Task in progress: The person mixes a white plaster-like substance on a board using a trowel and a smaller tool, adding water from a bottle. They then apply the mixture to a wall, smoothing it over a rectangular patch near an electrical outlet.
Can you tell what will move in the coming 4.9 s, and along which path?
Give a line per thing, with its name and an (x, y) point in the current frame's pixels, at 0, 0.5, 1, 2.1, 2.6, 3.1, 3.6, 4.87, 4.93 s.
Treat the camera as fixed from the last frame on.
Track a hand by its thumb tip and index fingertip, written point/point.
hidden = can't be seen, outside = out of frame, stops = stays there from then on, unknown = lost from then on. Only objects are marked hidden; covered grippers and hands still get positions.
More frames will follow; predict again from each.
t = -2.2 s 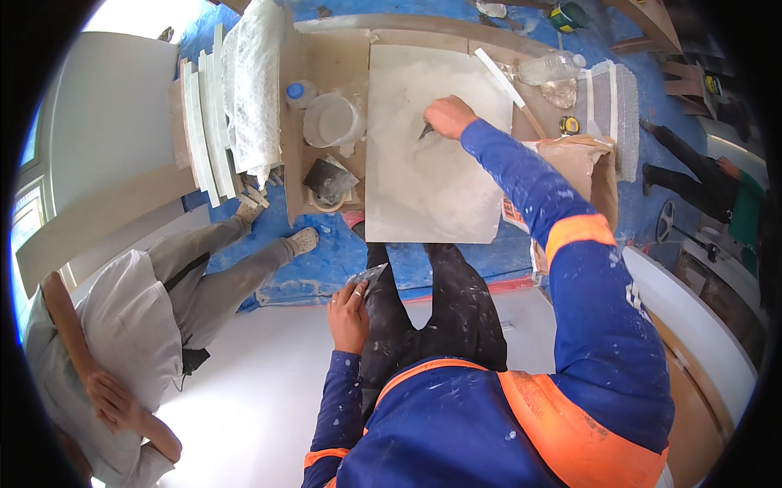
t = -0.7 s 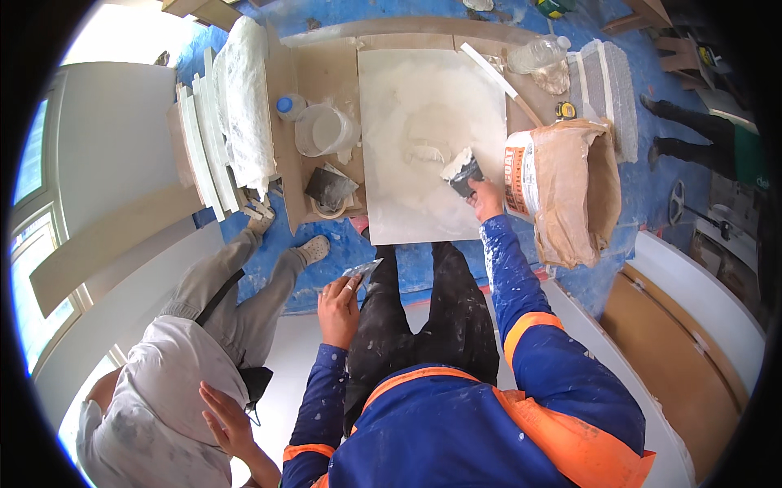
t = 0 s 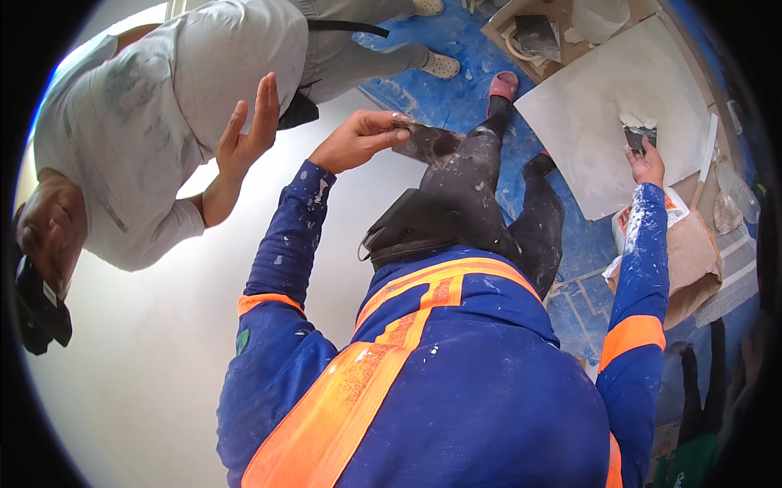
dark steel putty blade: (639, 134) (622, 144) (634, 106) (662, 126) (644, 131) (632, 139) (605, 133) (649, 125) (632, 128)
wide silvery steel putty blade: (425, 142) (475, 168) (469, 164) (417, 141) (423, 140) (428, 146) (433, 146) (447, 134) (452, 134)
left hand: (406, 136)/(414, 135) (448, 148)/(464, 149) (443, 143)/(458, 145) (389, 119)/(405, 115) (396, 117)/(410, 116) (401, 123)/(418, 117) (407, 123)/(422, 121) (421, 109)/(438, 107) (432, 105)/(451, 103)
right hand: (641, 134)/(640, 134) (629, 146)/(629, 144) (633, 124)/(633, 113) (653, 131)/(659, 125) (636, 141)/(641, 130) (628, 153)/(632, 141) (609, 134)/(611, 134) (637, 144)/(642, 130) (623, 147)/(629, 131)

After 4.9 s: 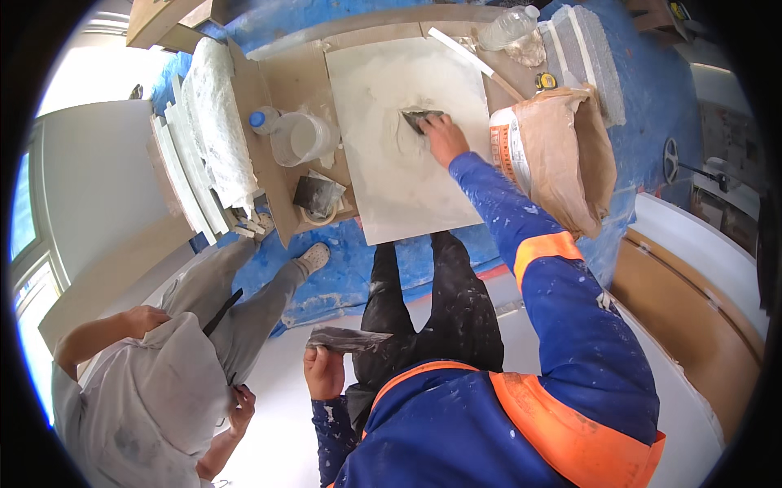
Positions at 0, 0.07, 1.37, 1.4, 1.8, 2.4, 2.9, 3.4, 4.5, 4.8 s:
dark steel putty blade: (419, 120) (418, 140) (633, 191) (642, 211) (712, 318) (541, 240) (604, 365) (615, 328) (564, 383) (491, 265)
wide silvery steel putty blade: (347, 339) (349, 336) (459, 304) (528, 376) (534, 297) (444, 422) (406, 479) (410, 360) (468, 383) (366, 423)
left hand: (319, 348)/(324, 333) (320, 339)/(325, 322) (416, 378)/(379, 336) (461, 420)/(431, 430) (477, 345)/(522, 344) (373, 460)/(349, 417) outside/(308, 476) (382, 383)/(359, 342) (428, 424)/(405, 373) (341, 449)/(300, 412)
right hand: (434, 142)/(422, 130) (433, 158)/(420, 145) (664, 214)/(647, 192) (671, 228)/(654, 207) (725, 314)/(724, 297) (584, 232)/(565, 237) (633, 363)/(617, 346) (653, 324)/(632, 307) (580, 335)/(586, 423) (528, 254)/(500, 263)

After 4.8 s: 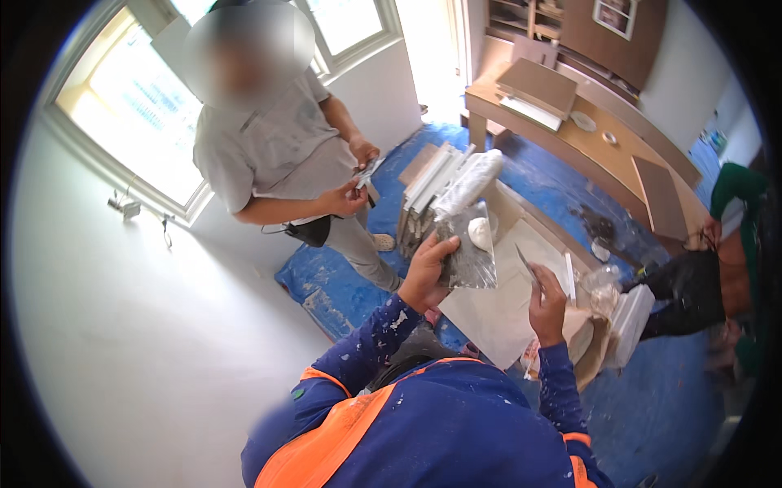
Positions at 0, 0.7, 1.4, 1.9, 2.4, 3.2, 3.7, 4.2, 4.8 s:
dark steel putty blade: (528, 267) (591, 310) (488, 400) (479, 449) (505, 473) hidden hidden (639, 450) outside
wide silvery steel putty blade: (467, 248) (494, 263) (508, 277) (555, 363) (612, 447) (658, 433) (650, 445) (662, 459) (669, 458)
left hand: (454, 240)/(460, 224) (489, 246)/(501, 239) (513, 261)/(525, 263) (569, 352)/(575, 354) (622, 443)/(626, 445) (662, 425)/(668, 416) (650, 442)/(656, 424) (665, 455)/(671, 443) (678, 451)/(678, 449)
right hand: (538, 283)/(533, 261) (607, 319)/(604, 309) (490, 403)/(486, 405) (483, 452)/(471, 454) (493, 475)/(494, 479) (596, 469)/(594, 471) (615, 404)/(609, 402) (636, 453)/(632, 451) outside

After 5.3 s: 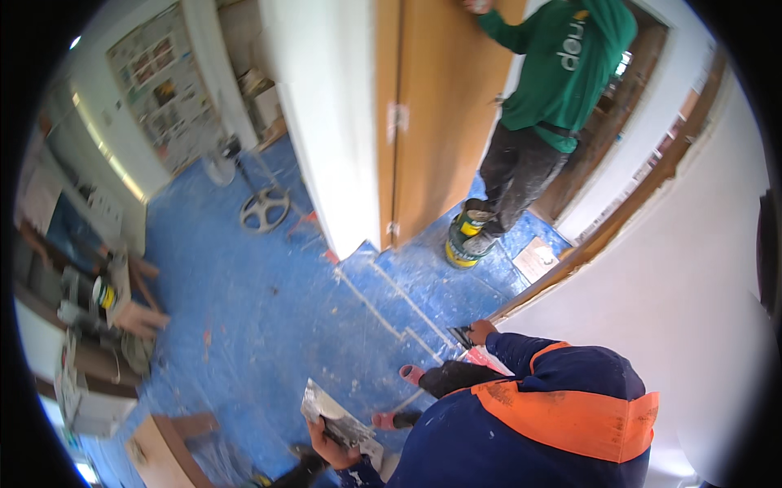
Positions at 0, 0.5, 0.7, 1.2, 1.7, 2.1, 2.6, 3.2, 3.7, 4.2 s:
dark steel putty blade: (462, 335) (474, 331) (485, 348) (458, 403) (425, 411) (405, 426) (399, 391) (398, 363) (419, 375) hidden
wide silvery steel putty blade: (341, 425) (367, 294) (398, 259) (424, 229) (451, 229) (481, 223) (478, 196) (566, 194) (610, 202) (618, 199)
left hand: (314, 417)/(313, 402) (351, 281)/(358, 276) (392, 244)/(401, 244) (426, 214)/(438, 216) (455, 214)/(465, 221) (483, 207)/(497, 215) (482, 187)/(495, 198) (566, 181)/(574, 191) (610, 190)/(615, 195) (619, 187)/(624, 191)
right hand: (466, 332)/(469, 331) (481, 333)/(483, 336) (490, 354)/(490, 356) (461, 409)/(460, 413) (426, 417)/(426, 422) (408, 421)/(406, 427) (399, 392)/(396, 400) (400, 363)/(395, 369) (420, 375)/(412, 382) (389, 353)/(376, 354)

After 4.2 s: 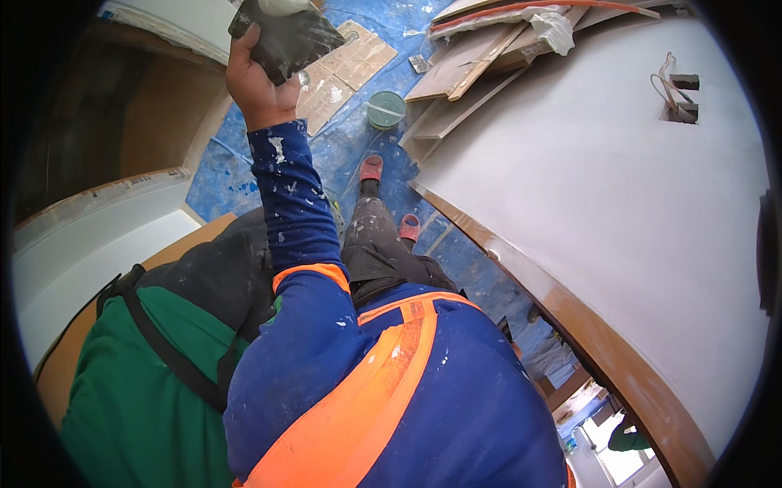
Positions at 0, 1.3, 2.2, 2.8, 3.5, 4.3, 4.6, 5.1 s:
dark steel putty blade: hidden hidden (375, 243) (356, 186) (293, 127) (196, 28) (171, 42) (236, 47)
wide silvery steel putty blade: (286, 34) outside (368, 33) (401, 80) (395, 3) outside (240, 30) (334, 6)
left hand: (247, 30)/(256, 10) outside outside (410, 51)/(412, 70) outside/(417, 11) outside (268, 18)/(221, 13) outside/(360, 6)
right hand: (501, 339)/(502, 347) (464, 326)/(463, 331) (372, 247)/(370, 255) (361, 192)/(358, 191) (286, 135)/(291, 132) (151, 67)/(174, 50) (148, 68)/(177, 47) (211, 41)/(239, 53)

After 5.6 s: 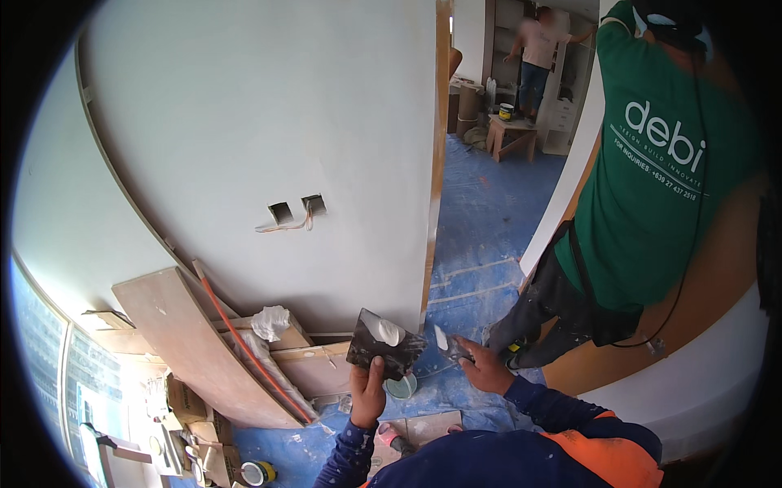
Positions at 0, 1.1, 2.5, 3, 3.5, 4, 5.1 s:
dark steel putty blade: (450, 345) (415, 320) (422, 258) (383, 262) (418, 217) (406, 208) (413, 176)
wide silvery steel putty blade: (385, 345) (374, 309) (353, 245) (361, 278) (345, 298) (317, 319) (302, 321)
left hand: (382, 361)/(379, 340) (364, 315)/(365, 299) (344, 254)/(345, 241) (363, 289)/(359, 264) (334, 300)/(336, 286) (309, 322)/(310, 311) (295, 325)/(294, 313)
right hand: (462, 363)/(451, 340) (437, 333)/(418, 307) (431, 268)/(424, 252) (396, 260)/(385, 256) (427, 224)/(422, 215) (414, 208)/(410, 207) (419, 163)/(414, 165)

